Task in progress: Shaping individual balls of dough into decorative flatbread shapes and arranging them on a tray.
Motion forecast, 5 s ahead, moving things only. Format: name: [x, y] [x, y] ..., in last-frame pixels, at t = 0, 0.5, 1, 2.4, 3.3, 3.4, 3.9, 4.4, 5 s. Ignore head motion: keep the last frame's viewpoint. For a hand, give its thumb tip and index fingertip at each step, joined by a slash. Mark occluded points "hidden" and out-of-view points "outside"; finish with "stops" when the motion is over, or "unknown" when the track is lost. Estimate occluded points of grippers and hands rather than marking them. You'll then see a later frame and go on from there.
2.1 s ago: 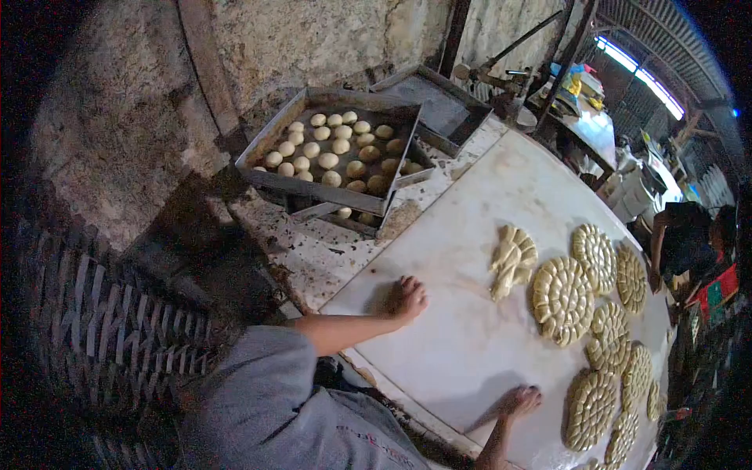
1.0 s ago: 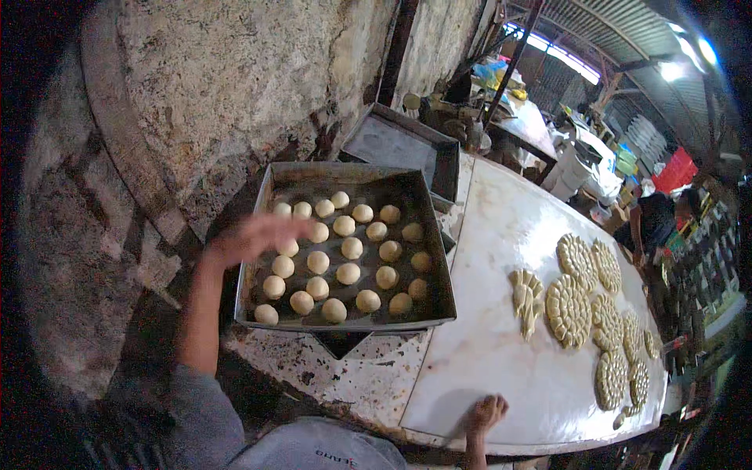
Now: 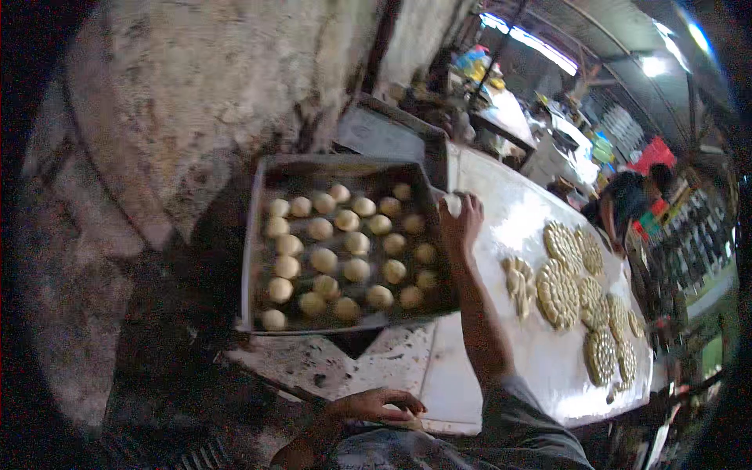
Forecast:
lump of cut dough: [519, 283] [529, 284] [494, 279] [512, 294] stops
small dough ball: hidden hidden hidden [449, 371] [425, 376] [426, 343] [464, 277] [373, 188] [360, 181]
small dough ball: hidden hidden hidden [544, 376] [558, 392] [566, 373] [555, 390] [522, 262] [379, 173]
left hand: [411, 421]/[423, 414] [482, 262]/[473, 254] [451, 269]/[437, 268] [482, 367]/[480, 358] [455, 374]/[453, 374] [452, 339]/[452, 340] [483, 284]/[486, 271] [395, 168]/[387, 162] [446, 407]/[443, 404]
right hand: [453, 207]/[462, 203] [525, 382]/[527, 381] [531, 358]/[532, 359] [550, 370]/[554, 367] [553, 386]/[555, 384] [558, 368]/[561, 367] [547, 386]/[551, 383] [523, 275]/[525, 243] [527, 326]/[537, 323]

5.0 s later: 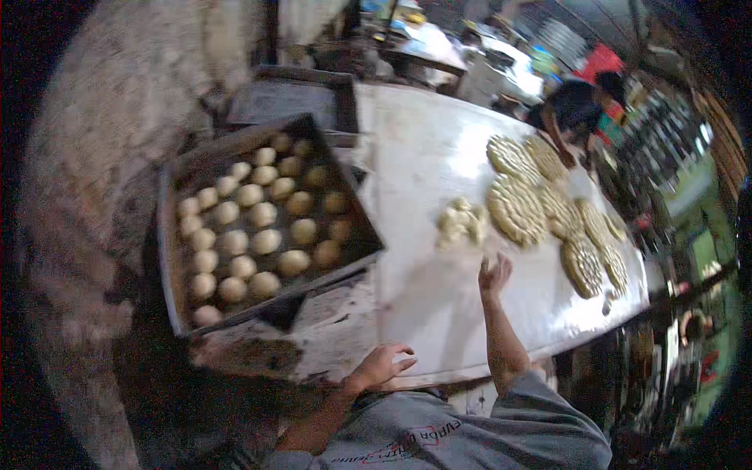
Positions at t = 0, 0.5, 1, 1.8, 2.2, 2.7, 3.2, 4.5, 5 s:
lump of cut dough: [462, 223] [451, 223] [451, 229] [456, 256] [459, 248] stops
small dough ball: hidden hidden hidden hidden [396, 361] [399, 353] [411, 359] [297, 172] [166, 200]
small dough ball: hidden hidden hidden hidden [527, 344] [508, 338] [519, 332] [532, 312] [296, 67]
left hand: [415, 364]/[413, 361] [426, 216]/[416, 211] [383, 232]/[375, 234] [418, 281]/[407, 278] [407, 364]/[398, 358] [419, 360]/[409, 349] [425, 353]/[424, 351] [305, 204]/[310, 188] [150, 181]/[168, 167]
right hand: [487, 259]/[498, 253] [488, 285]/[492, 279] [461, 254]/[467, 241] [480, 348]/[479, 343] [539, 347]/[534, 343] [510, 336]/[517, 326] [513, 330]/[516, 323] [530, 307]/[533, 309] [311, 88]/[327, 41]

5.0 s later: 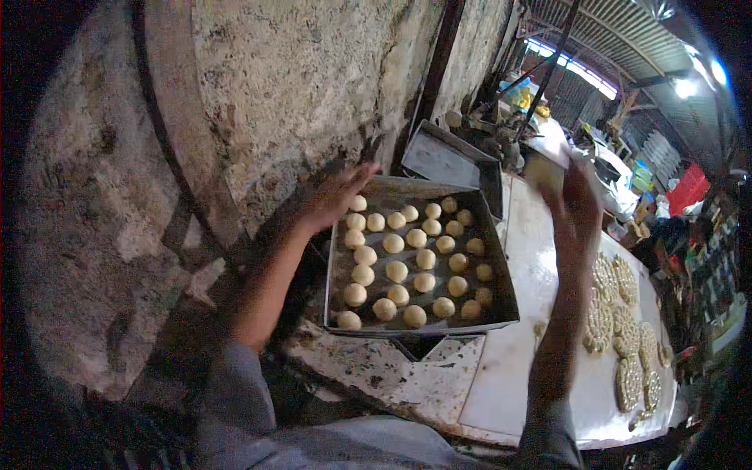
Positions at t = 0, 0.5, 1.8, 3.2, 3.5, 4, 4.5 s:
lump of cut dough: [541, 330] [541, 330] [554, 334] stops
small dough ball: hidden hidden [480, 401] [487, 380] [504, 375] [471, 209] [417, 210]
small dough ball: hidden hidden hidden [583, 409] [566, 397] [570, 418] [557, 314]
left hand: [372, 183]/[379, 178] [458, 435]/[467, 430] [486, 390]/[476, 390] [488, 378]/[489, 377] [508, 376]/[506, 368] [478, 230]/[479, 207] [429, 220]/[433, 204]
right hand: [549, 195]/[564, 167] [524, 260]/[536, 251] [535, 356]/[538, 352] [576, 407]/[578, 402] [563, 390]/[564, 390] [567, 412]/[572, 409] [564, 321]/[575, 297]

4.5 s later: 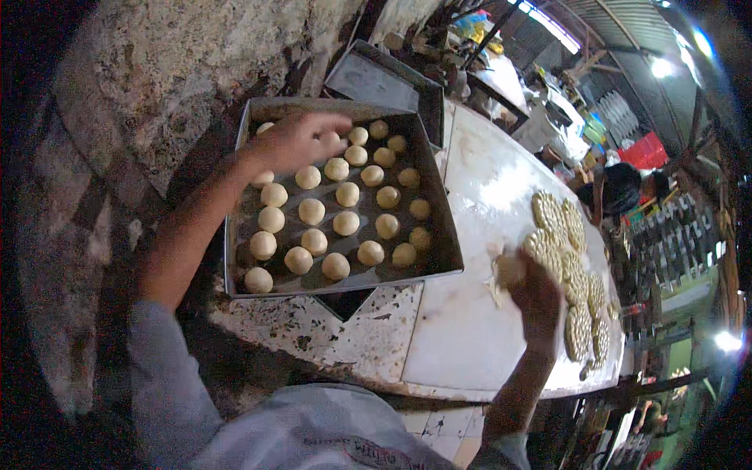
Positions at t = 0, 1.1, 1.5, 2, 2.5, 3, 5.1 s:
lump of cut dough: [495, 288] [502, 280] [499, 270] [462, 321] [447, 336] [451, 362] hidden
small dough ball: hidden hidden hidden [514, 365] [520, 369] [508, 371] [342, 175]
left hand: [344, 150]/[350, 130] [495, 267]/[493, 256] [484, 260]/[483, 253] [459, 328]/[457, 317] [446, 331]/[445, 330] [453, 351]/[451, 349] [181, 282]/[191, 249]
right hand: [518, 280]/[531, 250] [497, 328]/[504, 329] [503, 343]/[503, 336] [507, 358]/[520, 353] [517, 363]/[523, 361] [505, 364]/[510, 359] [362, 183]/[384, 160]

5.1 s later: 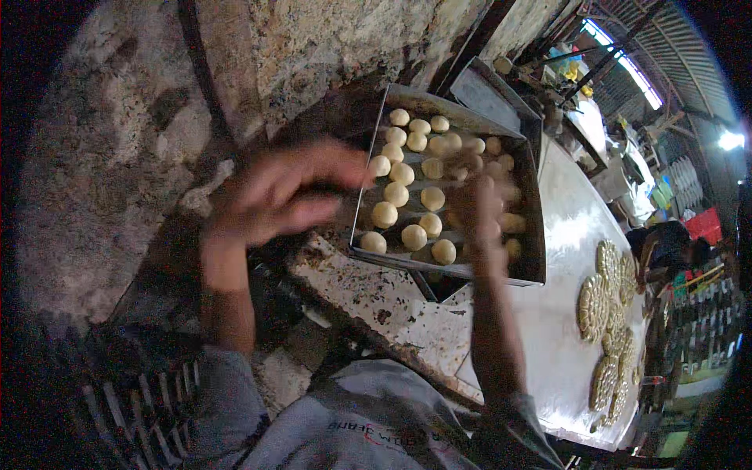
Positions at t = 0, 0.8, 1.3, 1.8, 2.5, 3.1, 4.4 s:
left hand: [328, 213]/[348, 186] outside [410, 446]/[407, 442] outside outside outside [347, 430]/[347, 427]
right hand: [481, 178]/[498, 164] outside [286, 449]/[284, 446] outside outside outside outside

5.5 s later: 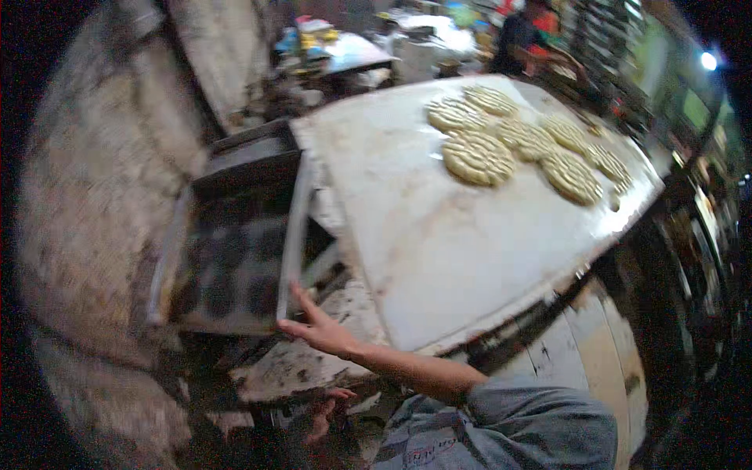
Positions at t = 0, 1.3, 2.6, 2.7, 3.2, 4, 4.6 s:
small dough ball: hidden [457, 253] [423, 300] [438, 260] [413, 320] [278, 260] [279, 313]
small dough ball: hidden hidden [574, 241] [553, 218] [571, 248] [433, 213] [288, 269]
left hand: [340, 394]/[352, 395] [475, 234]/[480, 234] [437, 280]/[431, 278] [455, 242]/[452, 242] [424, 299]/[426, 300] [266, 263]/[260, 262] [442, 311]/[438, 302]
right hand: [291, 322]/[303, 282] [549, 285]/[547, 276] [570, 230]/[573, 226] [548, 211]/[551, 210] [570, 239]/[568, 235] [433, 226]/[410, 206] [485, 253]/[487, 248]

